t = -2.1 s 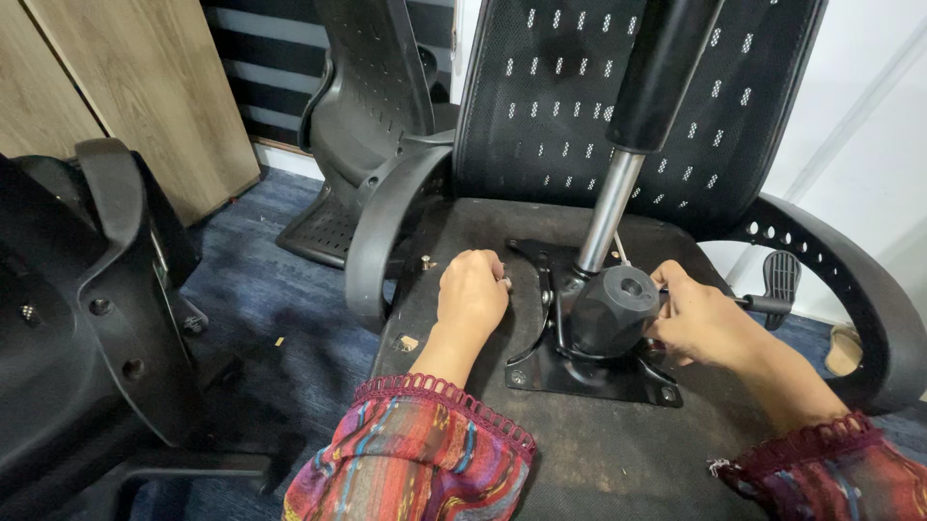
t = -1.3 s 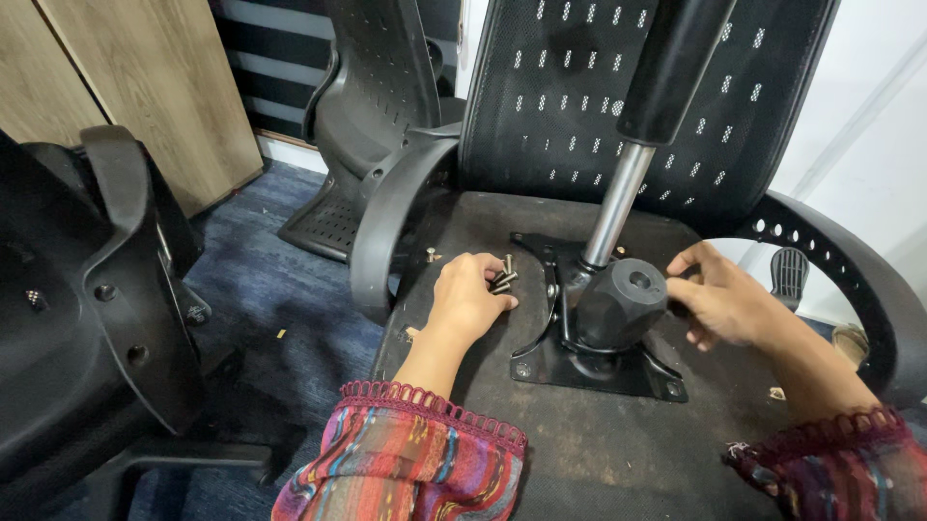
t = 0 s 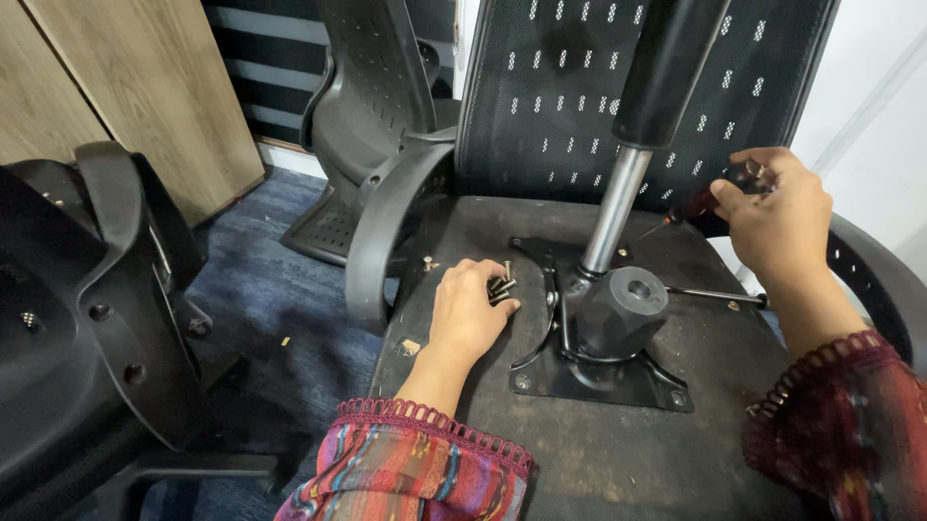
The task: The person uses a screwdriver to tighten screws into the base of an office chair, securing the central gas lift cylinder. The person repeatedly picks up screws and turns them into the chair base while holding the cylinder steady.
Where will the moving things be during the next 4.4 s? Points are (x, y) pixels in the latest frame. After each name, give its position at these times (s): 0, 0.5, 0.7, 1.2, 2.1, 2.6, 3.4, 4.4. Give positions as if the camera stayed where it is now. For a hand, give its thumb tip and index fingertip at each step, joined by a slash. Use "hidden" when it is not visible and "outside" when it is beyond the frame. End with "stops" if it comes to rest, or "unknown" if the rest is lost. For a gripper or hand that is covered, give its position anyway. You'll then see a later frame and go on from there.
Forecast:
red and black screwdriver: (701, 204) (692, 202) (690, 200) (684, 197) (674, 191) stops
left hand: (513, 304)/(501, 277) (514, 304)/(502, 277) (515, 305)/(503, 278) (513, 306)/(503, 278) (598, 266)/(565, 224) (621, 247)/(603, 220) stops
right hand: (718, 186)/(738, 166) (711, 180)/(729, 145) (708, 178)/(726, 146) (704, 175)/(731, 134) (699, 147)/(703, 131) (701, 148)/(690, 135) (725, 137)/(711, 157) (719, 128)/(705, 142)

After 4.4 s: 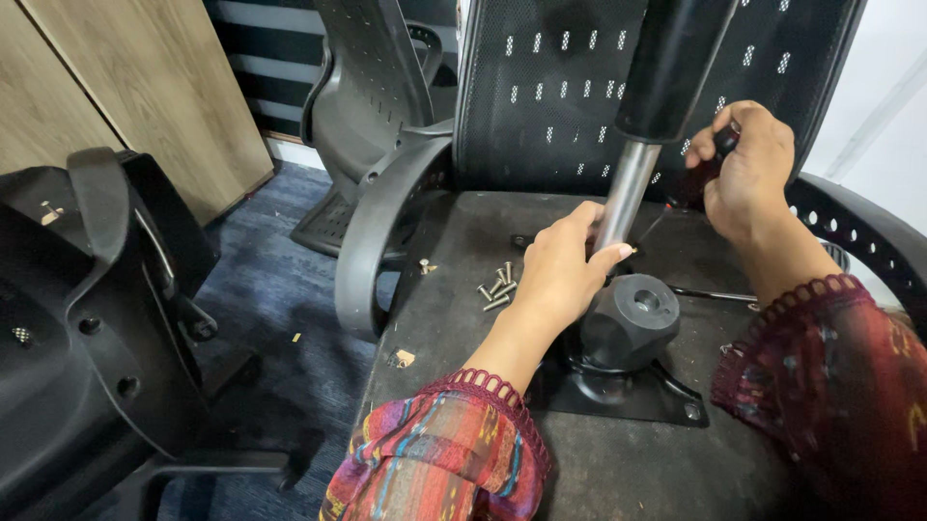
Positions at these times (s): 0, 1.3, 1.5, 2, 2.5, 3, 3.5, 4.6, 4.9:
red and black screwdriver: (687, 185) (778, 174) (726, 166) (483, 201) (452, 210) (446, 213) (448, 211) (436, 196) (436, 196)
left hand: (629, 250)/(609, 217) (444, 282)/(416, 248) (442, 279)/(419, 253) (427, 272)/(426, 254) (425, 275)/(425, 251) (424, 276)/(426, 258) (426, 276)/(425, 252) (433, 280)/(427, 254) (433, 279)/(430, 260)
right hand: (742, 109)/(725, 126) (809, 103)/(814, 113) (760, 85)/(766, 82) (490, 176)/(507, 155) (455, 183)/(467, 171) (446, 189)/(455, 177) (448, 187)/(457, 175) (444, 163)/(435, 115) (451, 157)/(453, 117)

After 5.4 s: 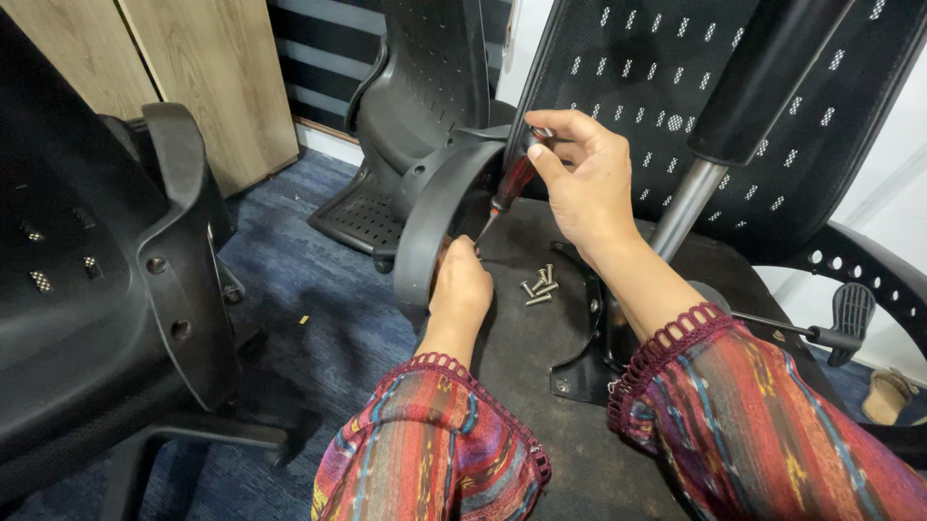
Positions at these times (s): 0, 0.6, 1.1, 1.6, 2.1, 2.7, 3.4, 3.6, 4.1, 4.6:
red and black screwdriver: (510, 185) (506, 187) (499, 184) (500, 186) (507, 184) (575, 168) (605, 187) (616, 186) (673, 215) (693, 226)
left hand: (474, 270)/(473, 252) (472, 269)/(472, 250) (472, 268)/(473, 252) (472, 265)/(473, 246) (469, 263)/(470, 242) (466, 266)/(468, 247) (482, 256)/(477, 236) (478, 252)/(482, 248) (472, 254)/(477, 244) (488, 257)/(473, 241)
right hand: (531, 151)/(526, 120) (527, 143)/(538, 112) (505, 149)/(514, 113) (500, 149)/(509, 110) (522, 156)/(522, 114) (593, 132)/(620, 90) (629, 152)/(659, 112) (646, 148)/(682, 109) (745, 198)/(795, 189) (773, 215)/(817, 213)

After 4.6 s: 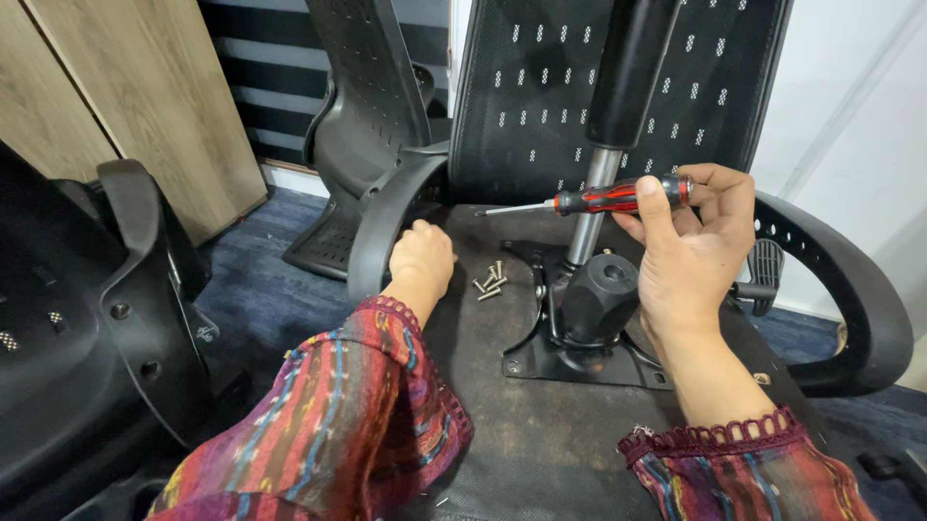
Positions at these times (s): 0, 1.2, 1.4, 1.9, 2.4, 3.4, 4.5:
red and black screwdriver: (588, 201) (586, 200) (587, 200) (583, 200) (586, 199) (591, 199) (634, 174)
right hand: (644, 182)/(682, 175) (640, 177)/(676, 169) (640, 175)/(677, 168) (637, 175)/(674, 166) (640, 171)/(676, 165) (648, 170)/(683, 166) (696, 149)/(733, 148)

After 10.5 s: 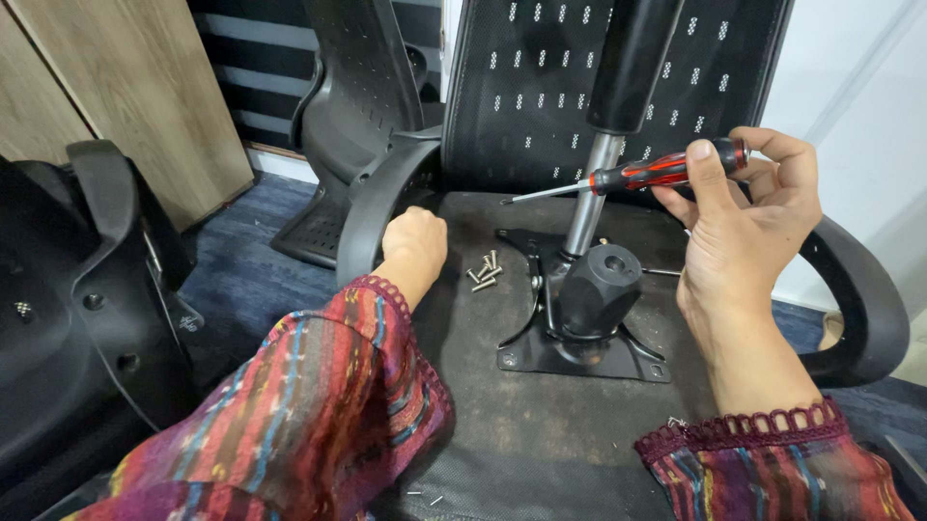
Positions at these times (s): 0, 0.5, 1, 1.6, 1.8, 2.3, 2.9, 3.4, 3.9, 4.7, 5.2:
red and black screwdriver: (630, 177) (631, 179) (628, 196) (662, 241) (643, 285) (614, 338) (601, 325) (608, 318) (737, 256) (717, 288) (748, 272)
single silver screw: hidden hidden (473, 272) (474, 294) (474, 294) (474, 294) (474, 294) (480, 285) (469, 309) (554, 370) (540, 339)
left hand: (429, 247)/(429, 240) (434, 240)/(430, 240) (472, 264)/(464, 264) (487, 330)/(449, 283) (517, 390)/(457, 315) (494, 406)/(454, 352) (456, 342)/(444, 340) (471, 286)/(466, 281) (474, 311)/(475, 296) (551, 374)/(558, 359) (536, 326)/(523, 317)
right hand: (701, 141)/(739, 136) (702, 145)/(738, 141) (697, 165)/(738, 158) (746, 214)/(800, 204) (709, 271)/(764, 242) (649, 335)/(691, 287) (611, 305)/(655, 229) (606, 310)/(659, 233) (752, 239)/(884, 166) (733, 278)/(843, 209) (754, 272)/(869, 209)

